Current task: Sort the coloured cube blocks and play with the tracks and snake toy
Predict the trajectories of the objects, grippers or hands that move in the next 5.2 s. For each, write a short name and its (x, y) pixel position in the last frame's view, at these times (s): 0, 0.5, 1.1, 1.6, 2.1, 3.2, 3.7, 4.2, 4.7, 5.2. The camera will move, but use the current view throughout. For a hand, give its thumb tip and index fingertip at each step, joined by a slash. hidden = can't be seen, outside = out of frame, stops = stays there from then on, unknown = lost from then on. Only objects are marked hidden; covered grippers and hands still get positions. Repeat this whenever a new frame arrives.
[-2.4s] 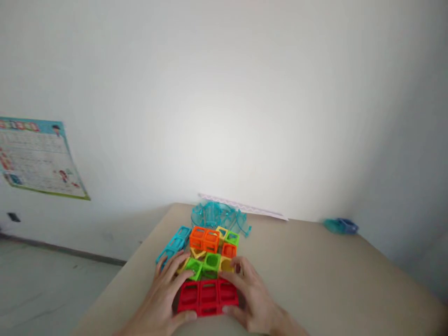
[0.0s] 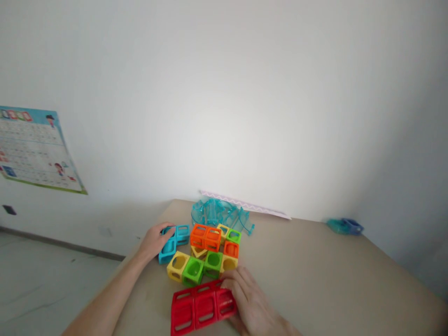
red two-cube block: (194, 309) (206, 298) (158, 240) (179, 225) hidden (175, 229) stops
single red cube: (225, 301) (227, 297) (252, 259) (250, 257) stops
orange cube: (199, 236) (199, 236) (199, 236) (199, 236) (199, 236) (208, 212) (226, 249) (221, 249) (213, 239) (214, 240)
orange cube: (213, 239) (213, 239) (213, 239) (213, 239) (213, 239) (248, 228) (247, 239) (238, 240) (221, 222) (223, 223)
light blue cube blocks: (169, 245) (179, 247) stops
left hand: (176, 229)/(177, 228) (208, 317)/(217, 274) (156, 230)/(159, 228) (183, 215)/(179, 221) unknown
right hand: (226, 313)/(220, 290) (221, 317)/(220, 284) (250, 257)/(250, 246) (250, 272)/(243, 242) (234, 285)/(226, 265) (248, 226)/(249, 220) (248, 244)/(248, 229) (239, 249)/(239, 230) (225, 248)/(234, 252) (231, 247)/(231, 251)

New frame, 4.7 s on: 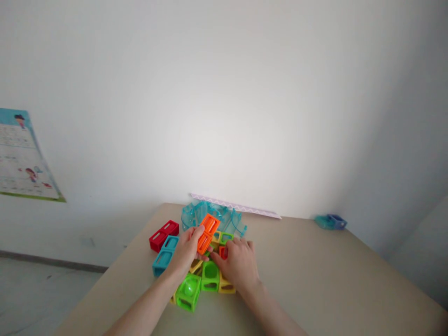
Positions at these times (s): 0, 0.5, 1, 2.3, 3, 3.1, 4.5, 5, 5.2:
orange cube: (203, 243) (204, 243) (206, 244) (207, 261) (205, 272) (206, 275) (219, 289) (219, 289) (212, 280)
orange cube: (211, 225) (212, 226) (213, 227) (220, 245) (213, 250) (214, 252) (222, 262) (222, 262) (216, 253)
orange cube: (223, 252) (219, 252) (221, 253) (233, 231) (221, 231) (220, 232) (225, 238) (225, 238) (219, 230)
left hand: (204, 226)/(207, 229) (205, 226)/(208, 233) (206, 227)/(209, 238) (218, 246)/(221, 241) (210, 232)/(218, 235) (212, 235)/(217, 239) (218, 248)/(216, 251) (217, 248)/(215, 250) (211, 235)/(212, 243)
right hand: (217, 251)/(226, 254) (223, 249)/(223, 254) (227, 244)/(228, 256) (241, 238)/(235, 246) (225, 245)/(222, 249) (226, 246)/(222, 251) (232, 246)/(227, 257) (231, 245)/(226, 255) (228, 248)/(222, 254)

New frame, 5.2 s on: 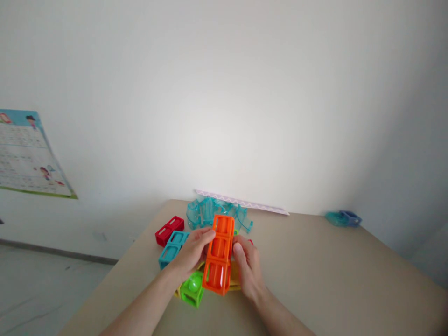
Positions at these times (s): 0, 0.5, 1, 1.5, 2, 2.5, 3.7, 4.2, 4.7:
orange cube: (217, 276) (203, 259) (198, 271) (202, 265) (222, 247) (230, 253) (224, 253) (220, 246) (223, 248)
orange cube: (221, 249) (212, 237) (208, 248) (212, 242) (215, 226) (221, 234) (228, 232) (226, 226) (229, 228)
orange cube: (224, 226) (219, 220) (217, 227) (221, 224) (208, 210) (212, 216) (231, 213) (231, 208) (235, 210)
left hand: (215, 231)/(217, 239) (212, 226)/(222, 228) (211, 228)/(223, 238) (209, 224)/(223, 234) (213, 235)/(210, 216) (224, 249)/(213, 215) (221, 239)/(220, 225) (216, 229)/(218, 231) (221, 237)/(224, 232)
right hand: (233, 244)/(227, 250) (217, 262)/(224, 229) (215, 265)/(220, 237) (220, 260)/(225, 235) (218, 258)/(225, 237) (227, 251)/(231, 236) (234, 242)/(228, 237) (232, 246)/(232, 237) (231, 246)/(231, 247)

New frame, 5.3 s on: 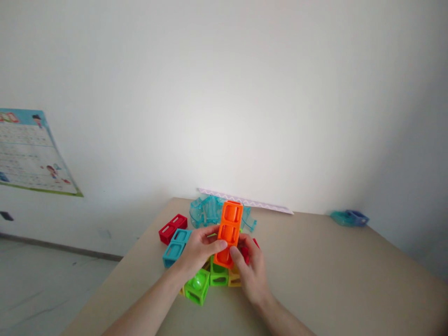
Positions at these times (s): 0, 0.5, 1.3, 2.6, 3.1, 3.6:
orange cube: (225, 256) (225, 251) (219, 262) (215, 269) (217, 267) (296, 238)
orange cube: (229, 233) (230, 230) (229, 240) (225, 248) (223, 244) (286, 232)
orange cube: (232, 213) (234, 210) (237, 221) (235, 228) (230, 224) (277, 224)
left hand: (228, 242)/(231, 227) (221, 229)/(230, 229) (225, 242)/(232, 231) (223, 236)/(228, 234) (224, 236)/(226, 236) (214, 226)/(220, 232)
right hand: (232, 246)/(230, 239) (230, 250)/(235, 238) (240, 246)/(245, 228) (239, 245)/(246, 228) (232, 247)/(240, 224) (294, 240)/(286, 220)

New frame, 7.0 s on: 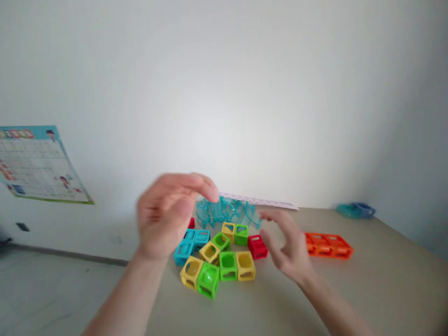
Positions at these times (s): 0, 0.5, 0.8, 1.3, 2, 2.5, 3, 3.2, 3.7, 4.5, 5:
red two-cube block: (191, 223) (191, 223) (191, 223) (191, 223) (191, 223) (191, 223) (189, 224) (188, 223) (217, 230) (234, 233) (237, 251)
single red cube: (258, 246) (258, 246) (258, 246) (258, 246) (261, 241) (260, 235) (254, 247) (250, 252) (253, 235) (252, 224) (246, 226)
green and yellow cube pair: (237, 266) (236, 265) (237, 266) (237, 266) (241, 251) (246, 267) stops
left hand: (205, 209)/(214, 201) (211, 232)/(226, 230) (214, 232)/(225, 233) (226, 240)/(233, 240) (235, 254)/(243, 245) (220, 233)/(227, 233) (191, 222)/(186, 227) (188, 218)/(183, 224) (213, 221)/(212, 216) (231, 247)/(232, 221) (232, 232)/(235, 225)
right hand: (258, 238)/(255, 225) (230, 277)/(228, 255) (240, 256)/(236, 243) (257, 260)/(249, 231) (257, 236)/(253, 236) (260, 231)/(257, 231) (251, 245)/(246, 238) (245, 253)/(241, 242) (250, 240)/(255, 225) (255, 237)/(255, 214) (249, 236)/(251, 216)

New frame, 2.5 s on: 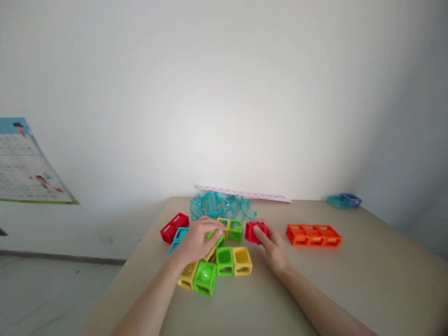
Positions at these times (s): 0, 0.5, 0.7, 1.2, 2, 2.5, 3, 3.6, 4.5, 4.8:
red two-cube block: (174, 228) (182, 222) (181, 221) (211, 232) (232, 238) (236, 258) (241, 260) (242, 263) (246, 264) (272, 261)
single red cube: (255, 232) (249, 245) (244, 251) (248, 232) (246, 222) (240, 224) (237, 222) (234, 223) (236, 223) (244, 216)
left hand: (215, 230)/(222, 229) (185, 219)/(180, 224) (181, 215)/(177, 221) (207, 218)/(206, 213) (226, 244)/(226, 218) (226, 229)/(230, 221) (229, 229)/(229, 235) (228, 231)/(227, 235) (229, 233)/(226, 233) (222, 225)/(229, 227)
right hand: (255, 226)/(251, 226) (246, 241)/(241, 233) (240, 249)/(236, 238) (245, 236)/(250, 220) (250, 233)/(250, 210) (244, 232)/(246, 211) (240, 235)/(238, 220) (241, 235)/(239, 219) (241, 235)/(235, 223) (250, 234)/(244, 217)

